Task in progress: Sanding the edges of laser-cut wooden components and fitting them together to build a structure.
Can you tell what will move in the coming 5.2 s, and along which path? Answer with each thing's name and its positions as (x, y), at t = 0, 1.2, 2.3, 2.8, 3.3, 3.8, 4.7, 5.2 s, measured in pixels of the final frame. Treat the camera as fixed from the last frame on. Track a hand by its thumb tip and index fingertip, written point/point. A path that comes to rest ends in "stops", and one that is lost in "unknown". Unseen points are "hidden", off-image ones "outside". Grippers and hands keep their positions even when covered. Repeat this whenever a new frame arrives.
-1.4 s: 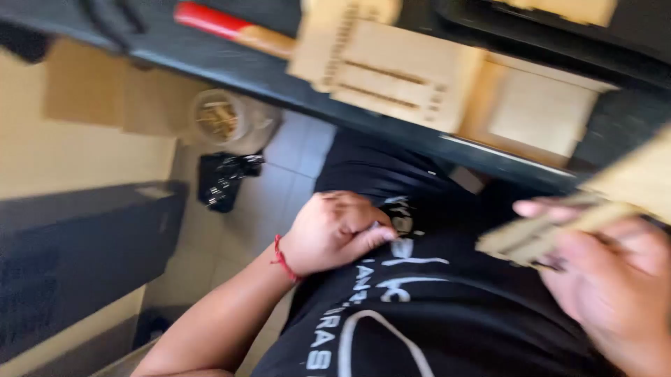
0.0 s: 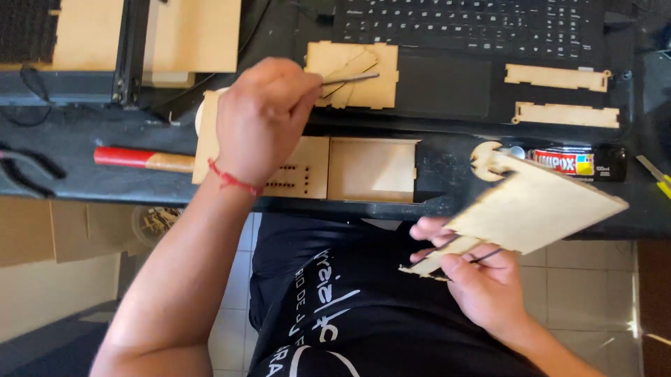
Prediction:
square wooden panel with a protruding tab: (533, 207) (414, 231) (381, 305) (382, 304) (395, 298) (401, 269) (244, 159) (244, 159)
narrow wooden strip with notched ends: (446, 254) (333, 262) (311, 313) (313, 310) (303, 301) (274, 253) (196, 255) (195, 252)
thin wooden scrap sliver with a tab: (477, 259) (338, 293) hidden hidden hidden (307, 250) (178, 229) (160, 253)
left hand: (308, 85)/(317, 92) (311, 278)/(315, 278) (317, 337)/(291, 330) (320, 333)/(294, 323) (309, 327)/(316, 321) (271, 246)/(287, 228) (179, 263)/(170, 258) (195, 272)/(189, 264)
right hand: (445, 260)/(439, 239) (477, 261)/(423, 206) (383, 307)/(359, 283) (387, 306)/(362, 280) (402, 296)/(379, 272) (412, 257)/(393, 241) (252, 139)/(249, 83) (187, 283)/(183, 262)

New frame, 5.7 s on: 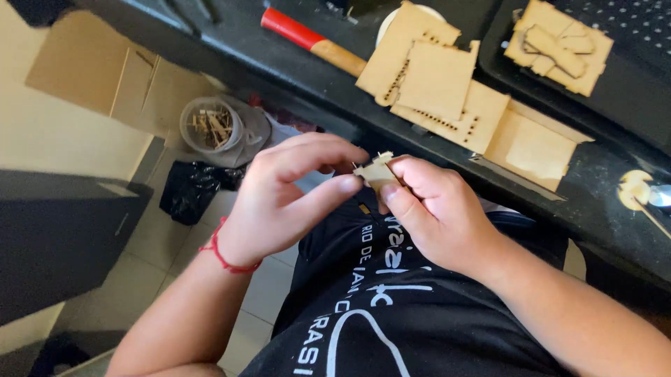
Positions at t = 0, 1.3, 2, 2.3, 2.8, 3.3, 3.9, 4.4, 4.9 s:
narrow wooden strip with notched ends: (380, 177) (439, 194) (433, 216) (429, 218) (414, 213) (398, 226) stops
thin wooden scrap sliver with a tab: hidden (412, 169) (414, 191) (410, 196) (376, 205) (360, 215) (360, 207) hidden hidden
left hand: (358, 181)/(362, 164) (374, 239)/(372, 234) (387, 234)/(351, 247) (385, 239)/(360, 251) (382, 227)/(385, 223) (383, 232)/(376, 236) (378, 220)/(384, 224) (307, 181)/(307, 184) (170, 154)/(177, 171)
right hand: (386, 185)/(382, 204) (404, 210)/(399, 205) (396, 221)/(395, 218) (400, 225)/(391, 231) (392, 222)/(389, 221) (378, 244)/(385, 235) (387, 236)/(391, 227) (386, 228)/(387, 222) (390, 231)/(391, 227)

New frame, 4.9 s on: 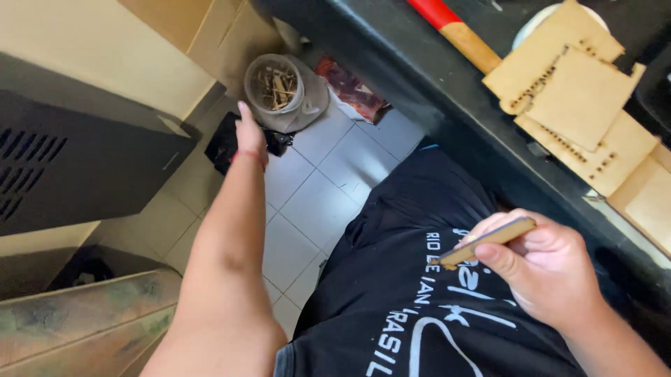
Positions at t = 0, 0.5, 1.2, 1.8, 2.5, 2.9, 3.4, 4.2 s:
narrow wooden strip with notched ends: (488, 242) (501, 214) (528, 237) (534, 234) (522, 238) (523, 235) (539, 283) (545, 270)
left hand: (240, 103)/(238, 121) (453, 252)/(437, 250) (513, 280)/(475, 283) (489, 246)/(479, 261) (496, 284)/(470, 277) (503, 289)/(465, 276) (496, 265)/(481, 262) (482, 283)/(483, 275)
right hand: (477, 248)/(475, 244) (493, 219)/(491, 215) (501, 228)/(505, 269) (504, 222)/(499, 251) (504, 228)/(513, 268) (511, 219)/(517, 263) (500, 259)/(497, 265) (521, 264)/(505, 270)

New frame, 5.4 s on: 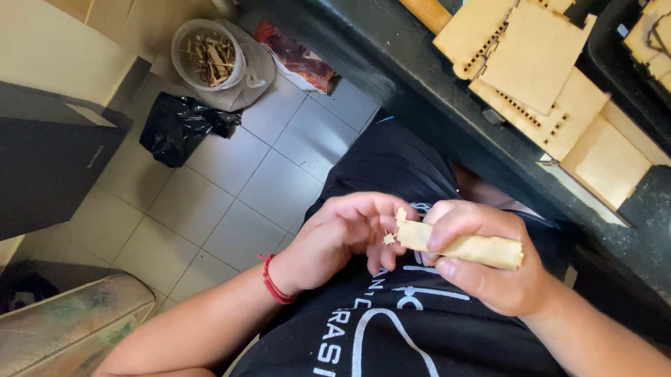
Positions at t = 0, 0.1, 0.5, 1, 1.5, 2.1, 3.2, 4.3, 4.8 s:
narrow wooden strip with notched ends: (461, 245) (463, 249) (486, 232) (587, 232) outside outside (515, 254) (535, 249) (514, 251)
left hand: (373, 220)/(414, 219) (381, 223)/(408, 245) (432, 225)/(423, 252) (540, 205)/(500, 250) outside/(638, 244) outside/(617, 220) (518, 261)/(476, 251) (283, 175)/(294, 180) (283, 201)/(279, 194)
right hand: (440, 265)/(434, 254) (446, 269)/(440, 255) (470, 217)/(460, 237) (559, 208)/(521, 239) outside/(643, 228) outside/(662, 245) (512, 263)/(507, 252) (523, 244)/(505, 241) (504, 252)/(475, 249)

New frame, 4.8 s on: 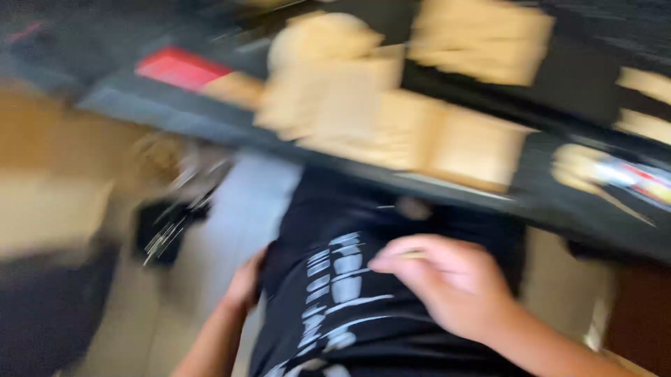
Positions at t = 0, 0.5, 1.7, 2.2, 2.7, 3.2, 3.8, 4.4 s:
narrow wooden strip with notched ends: (412, 254) (431, 268) (531, 295) (467, 286) (361, 246) (314, 250) (369, 242) (430, 306)
yellow utility knife: hidden outside outside (585, 304) (384, 312) (310, 260) (446, 313) (468, 346)
left hand: (266, 253)/(263, 247) (419, 275)/(412, 285) (545, 314)/(523, 328) (470, 289)/(485, 302) (359, 237)/(382, 247) (302, 240)/(316, 190) (367, 247)/(375, 282) (420, 301)/(410, 341)
right hand: (400, 259)/(381, 262) (492, 293)/(457, 258) (544, 287)/(528, 282) (491, 254)/(478, 261) (356, 182)/(372, 182) (346, 217)/(318, 197) (402, 284)/(403, 259) outside/(432, 259)

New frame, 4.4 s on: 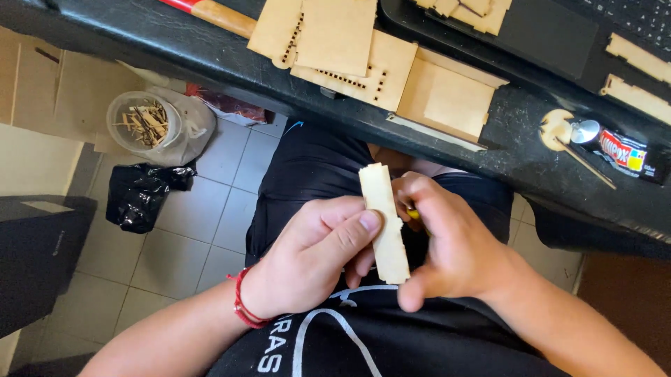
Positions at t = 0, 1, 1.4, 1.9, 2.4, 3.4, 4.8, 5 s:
narrow wooden strip with notched ends: (385, 223) (228, 197) (184, 196) (178, 202) (183, 202) (184, 196) (205, 206) (202, 205)
yellow utility knife: (412, 213) (87, 197) outside outside outside outside outside outside
left hand: (374, 215)/(365, 262) (211, 192)/(225, 242) (164, 185)/(176, 243) (158, 194)/(176, 243) (166, 196)/(181, 245) (155, 195)/(191, 236) (175, 206)/(219, 238) (171, 205)/(215, 238)
right hand: (407, 299)/(390, 197) (262, 290)/(265, 170) (207, 282)/(239, 178) (211, 286)/(223, 165) (205, 283)/(226, 174) (198, 279)/(241, 198) (207, 290)/(252, 209) (203, 289)/(250, 209)

